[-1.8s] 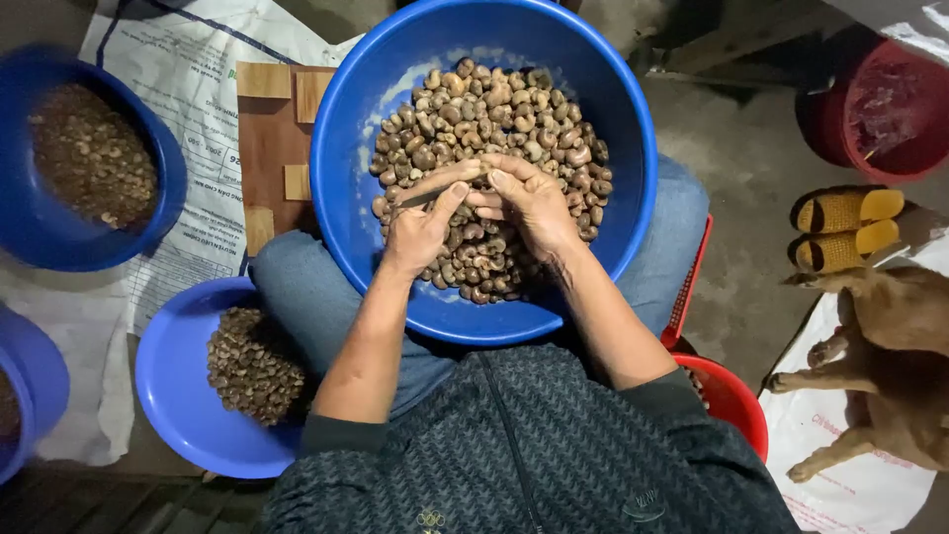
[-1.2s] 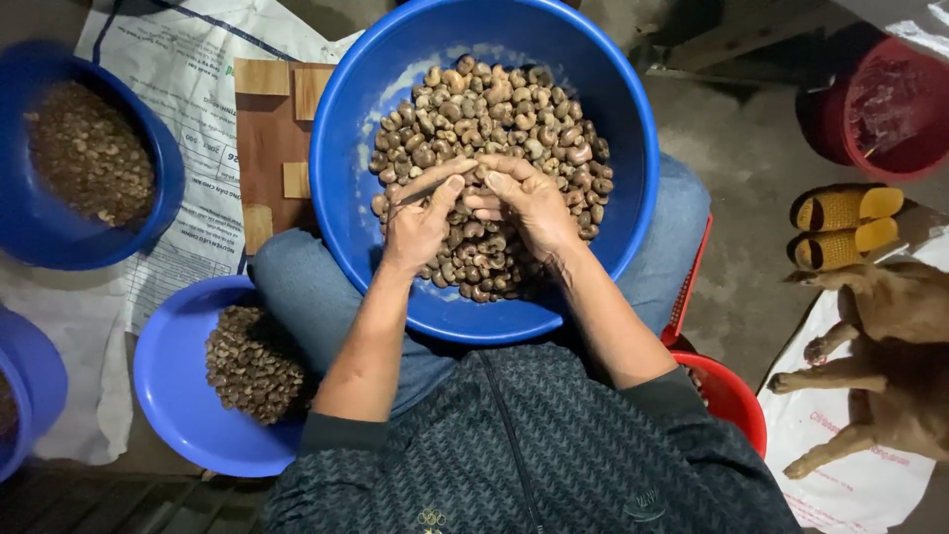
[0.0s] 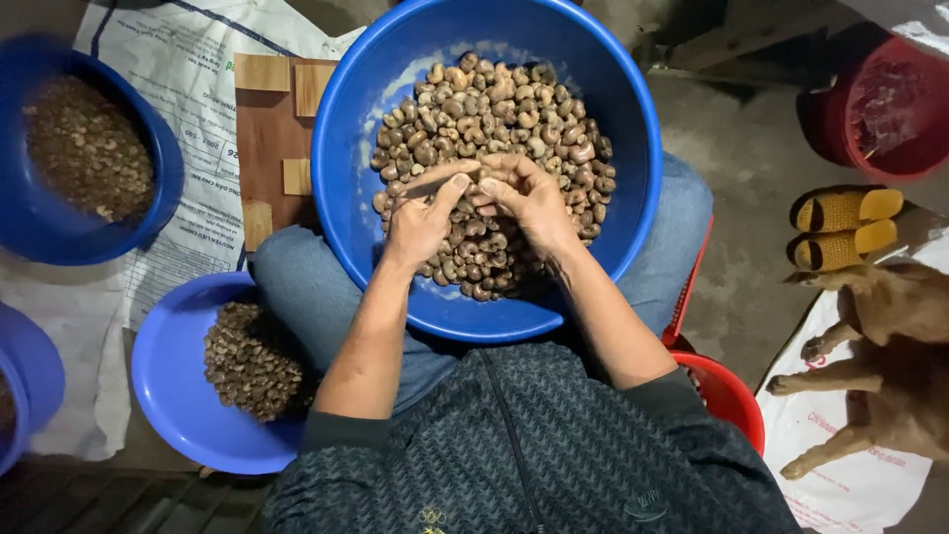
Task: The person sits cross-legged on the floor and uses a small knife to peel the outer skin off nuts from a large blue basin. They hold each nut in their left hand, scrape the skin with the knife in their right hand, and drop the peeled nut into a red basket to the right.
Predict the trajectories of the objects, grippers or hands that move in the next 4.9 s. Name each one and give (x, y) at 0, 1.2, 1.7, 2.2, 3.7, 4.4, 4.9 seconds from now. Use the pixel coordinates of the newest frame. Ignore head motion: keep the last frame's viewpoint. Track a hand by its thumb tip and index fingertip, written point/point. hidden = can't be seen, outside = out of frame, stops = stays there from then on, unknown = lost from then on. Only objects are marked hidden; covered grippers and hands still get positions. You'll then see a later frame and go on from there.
right hand: (485, 182)/(487, 160) (677, 355)/(681, 363) (742, 251)/(767, 236) (535, 161)/(525, 140) (493, 173)/(493, 154) (498, 174)/(486, 153) (504, 170)/(492, 156)

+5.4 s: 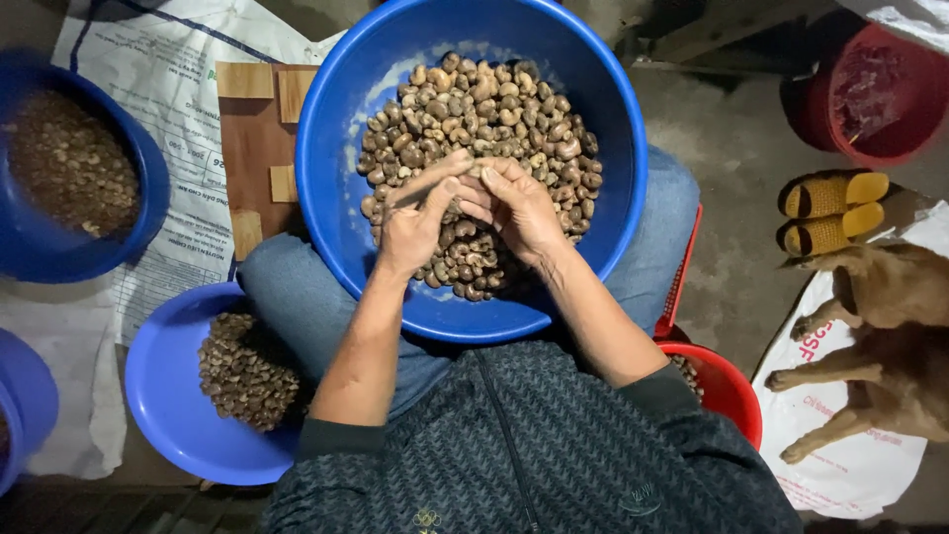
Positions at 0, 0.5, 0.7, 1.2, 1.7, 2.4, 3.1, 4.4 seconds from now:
right hand: (489, 170)/(479, 165) (495, 167)/(482, 165) (492, 171)/(480, 169) (484, 174)/(477, 159) (478, 180)/(476, 170) (481, 177)/(468, 164) (481, 180)/(477, 163) (475, 186)/(484, 162)

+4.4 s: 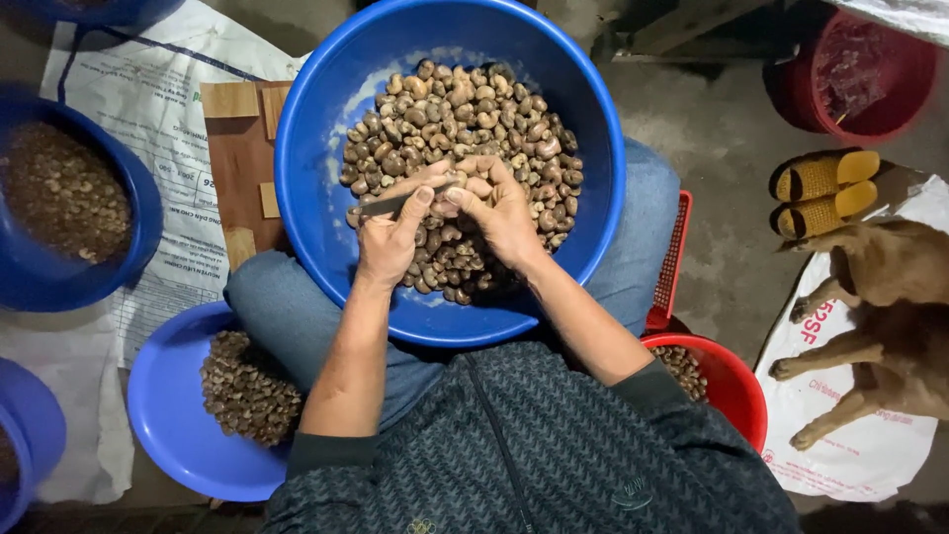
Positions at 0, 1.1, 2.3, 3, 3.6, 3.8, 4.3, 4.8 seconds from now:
left hand: (433, 189)/(448, 179) (431, 190)/(446, 181) (416, 182)/(427, 172) (418, 184)/(427, 168) (434, 186)/(442, 172) (432, 182)/(444, 167) (429, 185)/(440, 176) (437, 189)/(446, 176)
right hand: (453, 190)/(461, 165) (448, 195)/(463, 178) (717, 311)/(732, 301) (507, 162)/(505, 136) (458, 179)/(457, 168) (455, 183)/(452, 169) (461, 183)/(462, 168) (454, 191)/(457, 167)

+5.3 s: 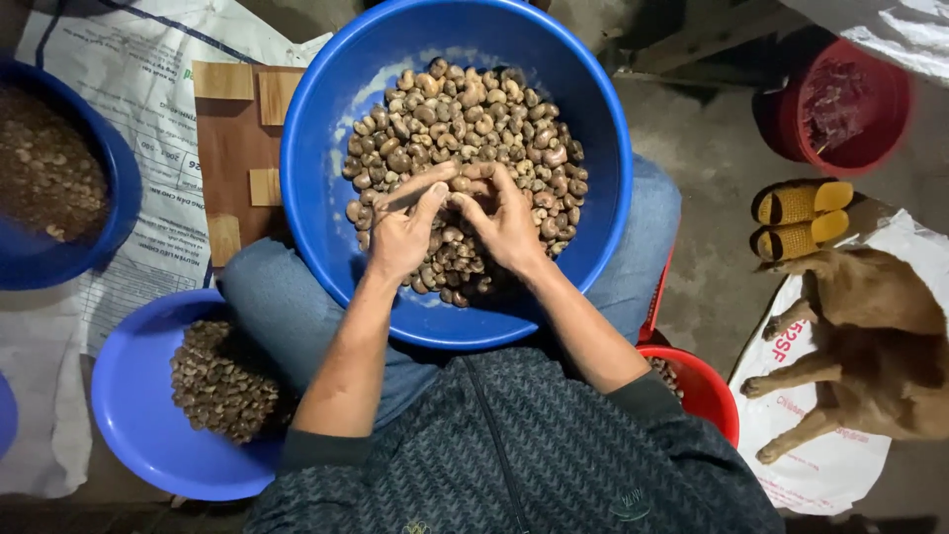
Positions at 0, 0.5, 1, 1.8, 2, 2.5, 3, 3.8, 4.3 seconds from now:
small dark knife: (408, 200) (410, 199) (414, 201) (409, 203) (409, 204) (398, 193) (399, 193) (409, 198) (388, 189)
left hand: (446, 186)/(456, 175) (448, 188)/(458, 178) (452, 190)/(461, 180) (448, 187)/(459, 173) (448, 189)/(459, 176) (429, 182)/(442, 169) (431, 185)/(441, 170) (442, 188)/(448, 179) (418, 175)/(426, 158)
right hand: (460, 197)/(469, 172) (456, 199)/(467, 176) (458, 199)/(468, 178) (469, 182)/(463, 175) (474, 181)/(465, 179) (690, 208)/(697, 195) (669, 369)/(680, 376) (511, 141)/(516, 119) (474, 167)/(475, 148)

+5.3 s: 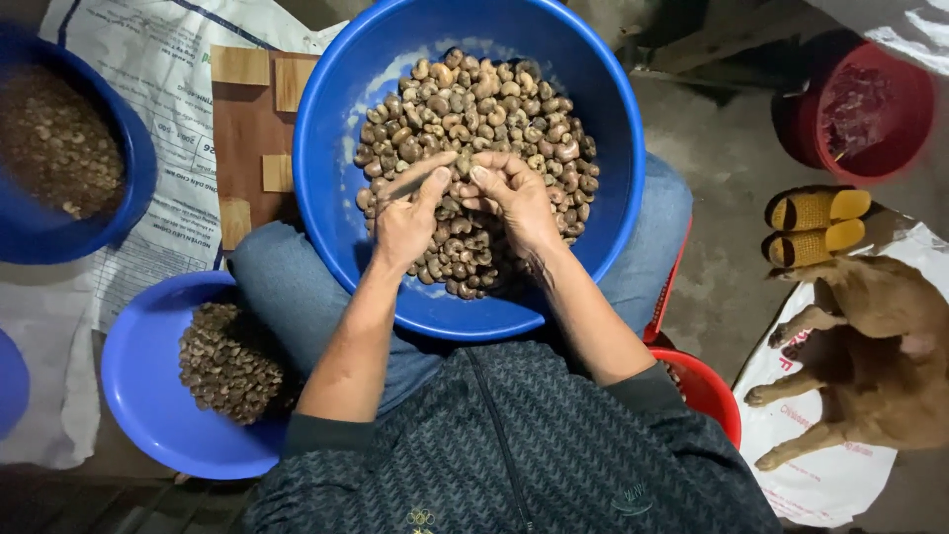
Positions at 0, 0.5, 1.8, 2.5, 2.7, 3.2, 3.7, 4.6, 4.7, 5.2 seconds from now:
right hand: (479, 171)/(479, 160) (479, 173)/(474, 167) (483, 167)/(474, 179) (483, 170)/(477, 179) (490, 164)/(481, 164) (726, 261)/(722, 267) (696, 345)/(702, 345) (495, 134)/(492, 117) (495, 142)/(493, 131) (471, 179)/(466, 196)

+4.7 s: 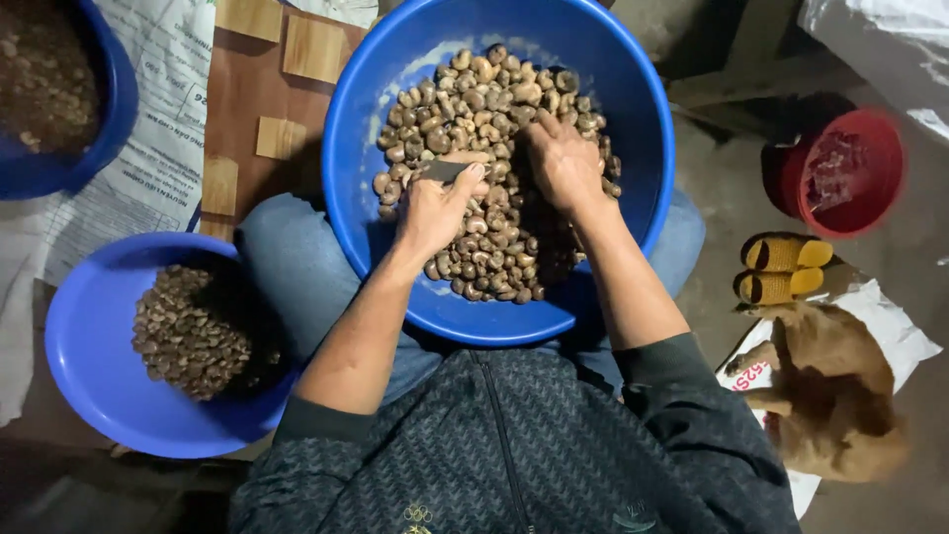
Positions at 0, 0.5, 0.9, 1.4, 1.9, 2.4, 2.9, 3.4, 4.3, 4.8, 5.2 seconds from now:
small dark knife: (445, 172) (458, 189) (465, 194) (457, 186) (456, 187) (453, 182) (464, 186) (456, 187) (454, 187) (464, 192) (462, 187)
left hand: (479, 170)/(488, 160) (494, 177)/(502, 163) (503, 184)/(514, 171) (503, 183)/(512, 173) (499, 183)/(511, 174) (494, 179)/(503, 170) (503, 184)/(512, 176) (496, 181)/(506, 175) (494, 179)/(508, 170) (507, 188)/(517, 179) (505, 184)/(513, 176)
right hand: (528, 146)/(528, 134) (511, 180)/(502, 196) (522, 179)/(515, 177) (523, 182)/(521, 178) (523, 183)/(520, 179) (511, 189)/(516, 170) (516, 182)/(510, 160) (509, 188)/(505, 166) (510, 185)/(499, 176) (508, 188)/(499, 179) (504, 190)/(497, 178)

